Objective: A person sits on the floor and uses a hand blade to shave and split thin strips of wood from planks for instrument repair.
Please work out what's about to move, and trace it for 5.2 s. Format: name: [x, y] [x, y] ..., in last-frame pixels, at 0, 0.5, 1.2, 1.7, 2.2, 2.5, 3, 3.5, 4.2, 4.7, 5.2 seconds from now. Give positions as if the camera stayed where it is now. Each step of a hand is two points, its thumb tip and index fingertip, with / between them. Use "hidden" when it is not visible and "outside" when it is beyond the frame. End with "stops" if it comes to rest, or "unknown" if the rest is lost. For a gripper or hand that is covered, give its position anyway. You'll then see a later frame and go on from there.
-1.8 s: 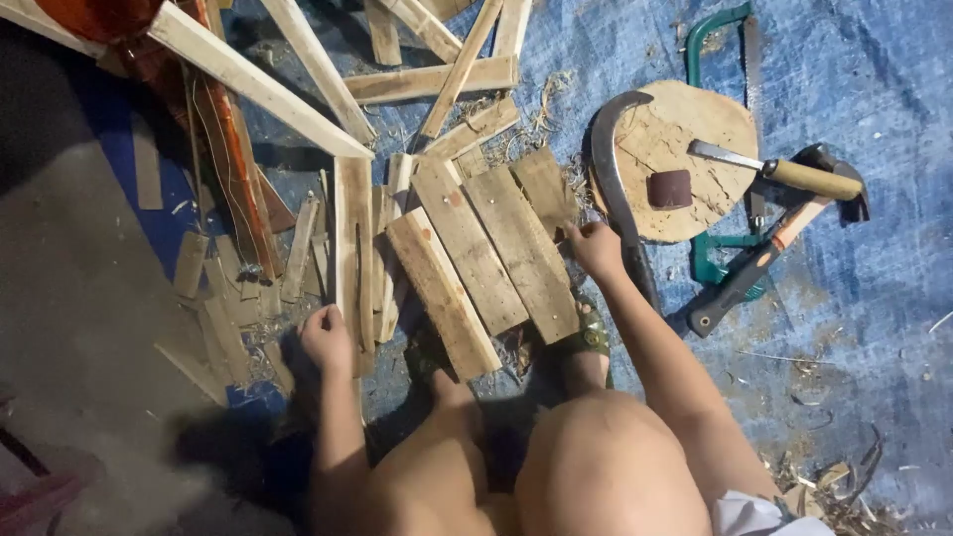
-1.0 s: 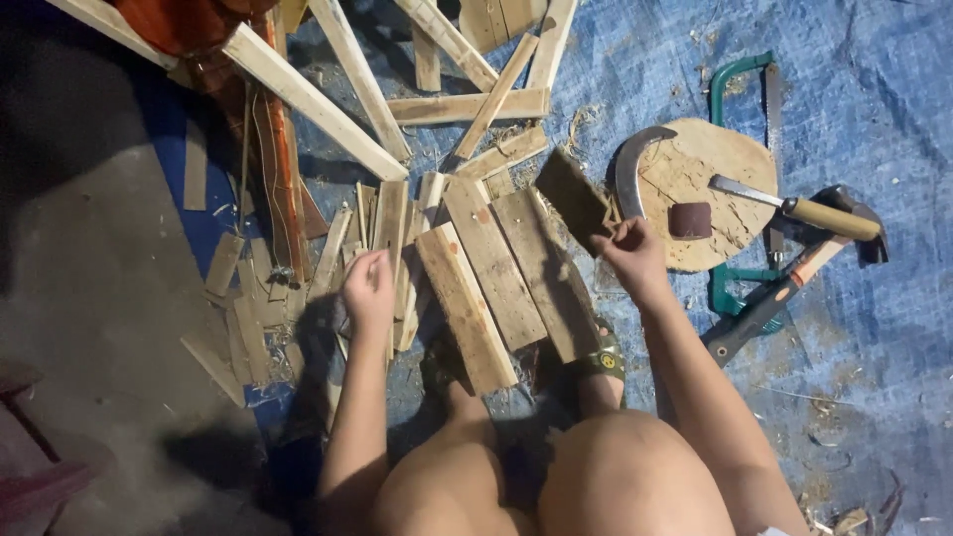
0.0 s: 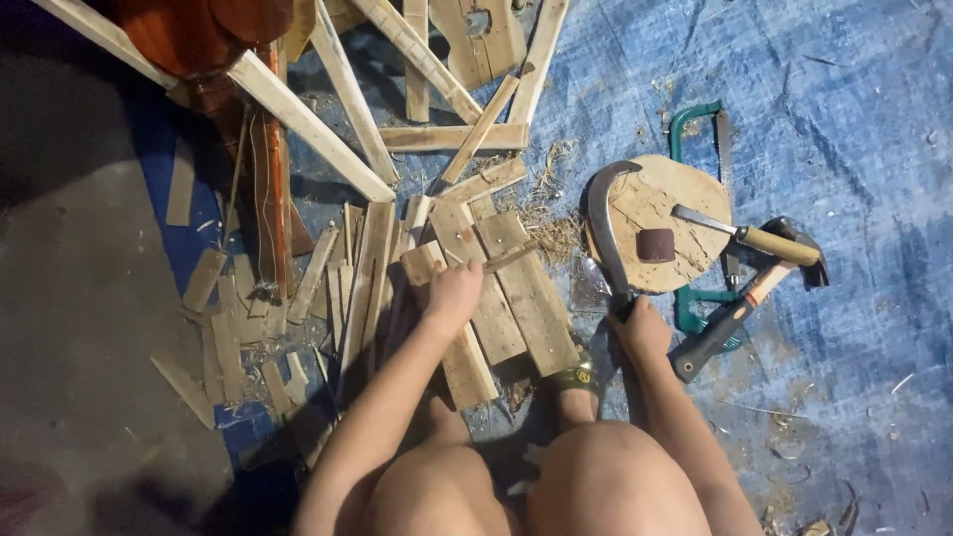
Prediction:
small flat wood piece: [502, 261] [500, 259] [499, 267] [506, 254] [510, 263] [511, 257] [510, 251] [513, 251] [513, 253] [511, 255] [518, 250]
curved billhook knife: [615, 275] [554, 271] [542, 271] [539, 272] [534, 268] [534, 267] [539, 272] [556, 244] [541, 248] [532, 278] [529, 272]
left hand: [476, 275]/[471, 276] [479, 270]/[474, 270] [508, 309]/[493, 254] [497, 279]/[495, 253] [510, 273]/[490, 270] [508, 269]/[490, 266] [511, 265]/[494, 259] [510, 263]/[491, 262] [502, 265]/[490, 271] [508, 269]/[492, 271] [505, 265]/[502, 267]
right hand: [607, 317]/[636, 310] [574, 299]/[578, 299] [564, 298]/[570, 315] [559, 308]/[568, 323] [557, 302]/[564, 320] [557, 299]/[564, 321] [571, 297]/[576, 318] [589, 279]/[584, 304] [581, 274]/[578, 303] [563, 293]/[577, 313] [568, 291]/[581, 310]

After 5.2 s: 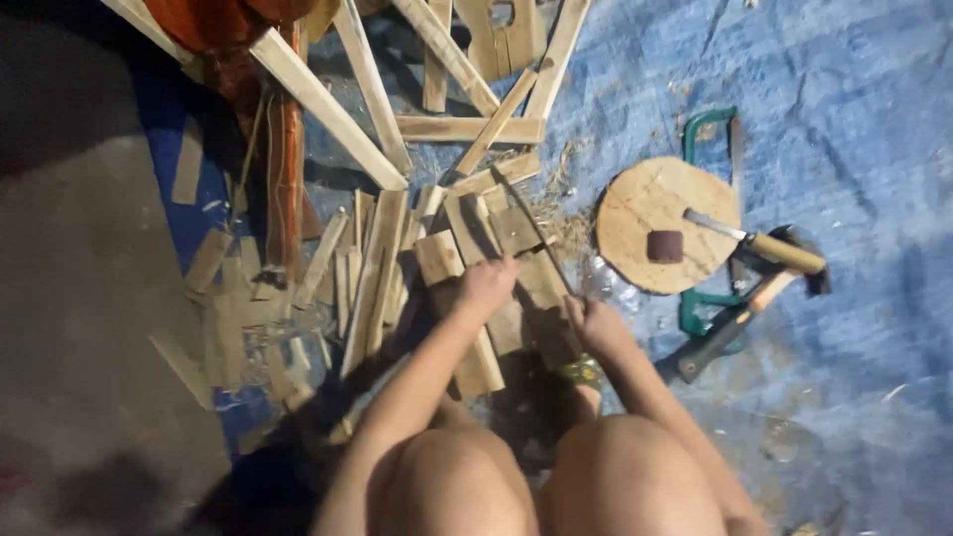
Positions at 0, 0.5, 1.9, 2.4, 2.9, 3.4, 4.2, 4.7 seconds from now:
small flat wood piece: [520, 255] [514, 256] [514, 259] [500, 271] [501, 255] [500, 256] [513, 253] [513, 253]
curved billhook knife: [563, 277] [594, 238] [560, 280] [581, 278] [558, 287] [588, 249] [555, 281] [555, 281]
left hand: [507, 269]/[502, 271] [497, 276]/[493, 270] [508, 270]/[493, 268] [511, 313]/[489, 256] [489, 272]/[484, 271] [493, 266]/[483, 259] [498, 259]/[497, 258] [499, 259]/[497, 261]
right hand: [570, 298]/[580, 317] [596, 272]/[592, 290] [562, 305]/[563, 318] [567, 306]/[578, 317] [566, 310]/[560, 329] [592, 278]/[588, 298] [557, 301]/[560, 320] [564, 302]/[565, 320]

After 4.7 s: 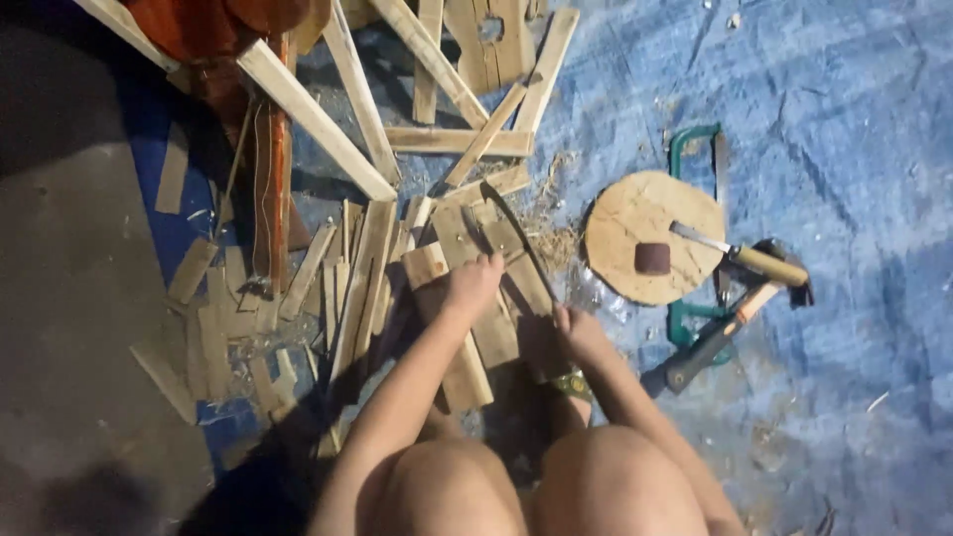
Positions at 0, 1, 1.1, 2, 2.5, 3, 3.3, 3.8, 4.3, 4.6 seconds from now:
curved billhook knife: [548, 286] [551, 278] [565, 255] [542, 278] [542, 279] [540, 278] [577, 230] [540, 278] stops
right hand: [557, 307]/[560, 324] [561, 299]/[565, 311] [570, 283]/[569, 297] [553, 296]/[558, 315] [549, 299]/[565, 317] [547, 297]/[557, 311] [580, 259]/[572, 278] [545, 296]/[554, 314] [549, 304]/[549, 319] [550, 299]/[553, 323]

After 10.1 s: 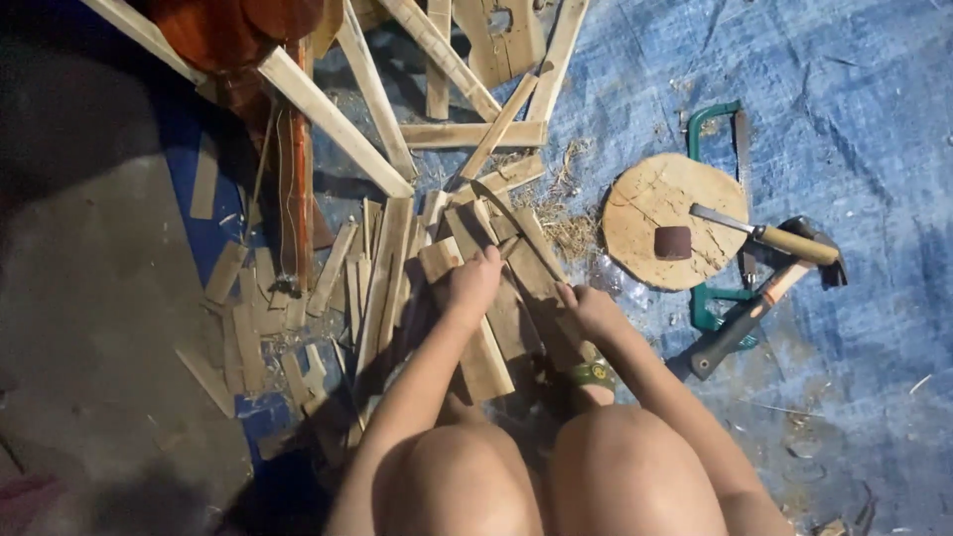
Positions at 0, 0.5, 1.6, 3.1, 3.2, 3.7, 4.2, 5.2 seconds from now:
curved billhook knife: [551, 266] [554, 270] [563, 237] [576, 230] [584, 223] [548, 263] [547, 264] [558, 244]
right hand: [560, 286]/[571, 305] [561, 285]/[569, 308] [577, 265]/[575, 280] [581, 257]/[573, 291] [586, 255]/[579, 280] [553, 284]/[560, 299] [550, 282]/[556, 299] [562, 268]/[567, 286]

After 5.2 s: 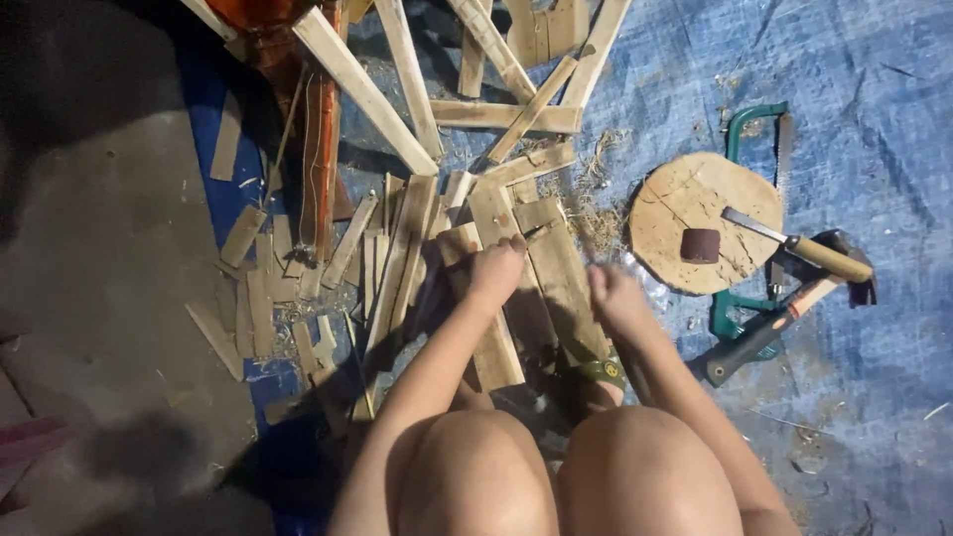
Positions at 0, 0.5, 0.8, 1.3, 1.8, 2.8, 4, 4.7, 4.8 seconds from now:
curved billhook knife: [587, 243] [582, 261] [582, 247] [581, 248] [583, 243] [601, 238] [582, 271] [591, 268] [590, 266]
right hand: [588, 268]/[590, 286] [581, 283]/[584, 299] [590, 275]/[588, 295] [588, 273]/[592, 301] [592, 272]/[594, 292] [608, 272]/[609, 289] [585, 292]/[594, 313] [595, 291]/[599, 307] [596, 290]/[600, 308]

